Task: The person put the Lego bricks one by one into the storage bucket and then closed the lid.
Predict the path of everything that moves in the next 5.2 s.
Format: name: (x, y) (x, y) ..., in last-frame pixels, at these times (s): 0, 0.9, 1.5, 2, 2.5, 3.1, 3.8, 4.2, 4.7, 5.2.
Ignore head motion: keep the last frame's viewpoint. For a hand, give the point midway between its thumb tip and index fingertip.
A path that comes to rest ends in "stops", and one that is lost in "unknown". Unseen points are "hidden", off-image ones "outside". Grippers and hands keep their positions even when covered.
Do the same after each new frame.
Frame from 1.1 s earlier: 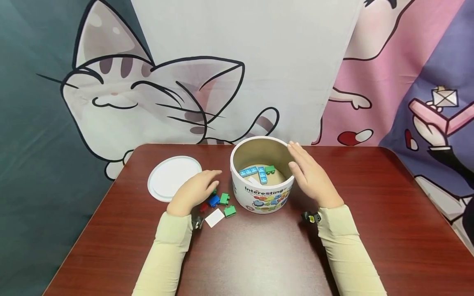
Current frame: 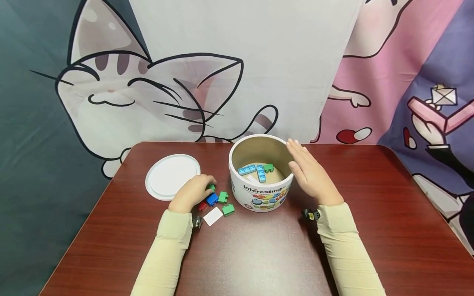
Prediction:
small green brick: (212, 187) (213, 181) (219, 166) (232, 160) (242, 157) hidden hidden hidden hidden hidden
left hand: (213, 189) (215, 182) (221, 165) (232, 160) (244, 156) (231, 160) (207, 188) (203, 201) stops

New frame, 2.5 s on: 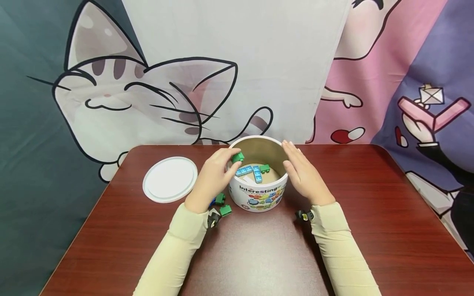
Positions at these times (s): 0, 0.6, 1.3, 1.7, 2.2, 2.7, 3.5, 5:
small red brick: (200, 208) (200, 208) (200, 208) (200, 208) (199, 204) (200, 201) (210, 183) (244, 153)
left hand: (239, 156) (226, 161) (204, 190) (200, 203) (199, 209) (199, 206) (211, 186) (243, 154)

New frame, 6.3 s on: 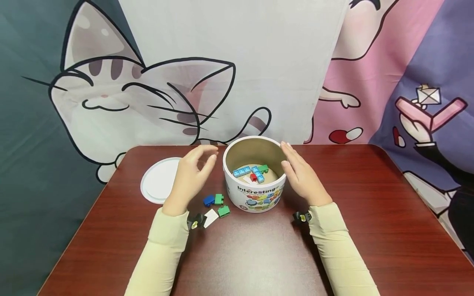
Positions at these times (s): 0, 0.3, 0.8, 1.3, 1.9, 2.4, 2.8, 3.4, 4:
small dark blue brick: (209, 200) (209, 200) (209, 200) (211, 199) (210, 198) (210, 194) (211, 184) (213, 171) (226, 166)
left hand: (216, 153) (211, 170) (209, 188) (209, 199) (210, 200) (211, 195) (212, 185) (215, 172) (226, 166)

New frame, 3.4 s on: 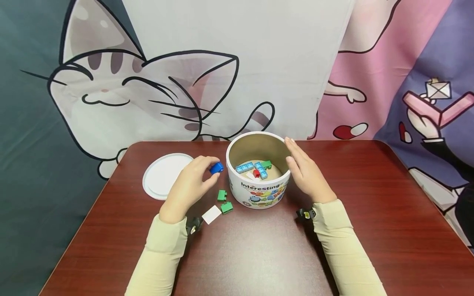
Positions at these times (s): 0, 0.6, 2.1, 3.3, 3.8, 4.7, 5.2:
small dark blue brick: (216, 168) (229, 162) (267, 179) stops
flat white brick: (212, 215) (212, 215) (212, 215) (212, 215) (212, 214) (214, 211) (211, 197)
left hand: (218, 169) (229, 163) (254, 145) (212, 202) (211, 214) (209, 215) (209, 199)

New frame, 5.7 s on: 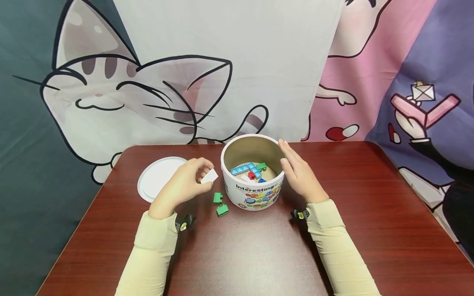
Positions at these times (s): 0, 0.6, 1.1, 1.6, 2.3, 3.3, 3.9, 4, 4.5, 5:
flat white brick: (210, 176) (230, 156) (247, 163) (242, 178) stops
small green brick: (218, 197) (218, 197) (218, 197) (218, 197) (218, 197) (219, 195) (215, 187) (214, 184) (215, 177) (218, 173)
left hand: (210, 177) (230, 156) (249, 161) (236, 154) (219, 175) (218, 199) (217, 190) (216, 187) (217, 180) (221, 175)

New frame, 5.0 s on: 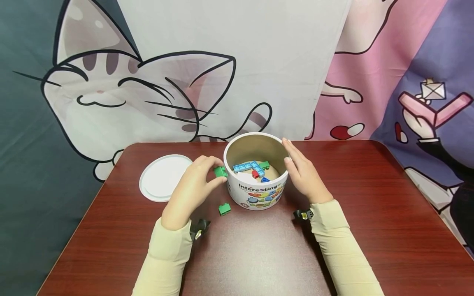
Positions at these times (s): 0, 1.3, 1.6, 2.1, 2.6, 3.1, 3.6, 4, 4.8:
small green brick: (221, 172) (243, 155) (244, 156) (238, 173) stops
left hand: (224, 174) (245, 156) (246, 150) (230, 144) (215, 162) (222, 192) (226, 207) (226, 210) (225, 205)

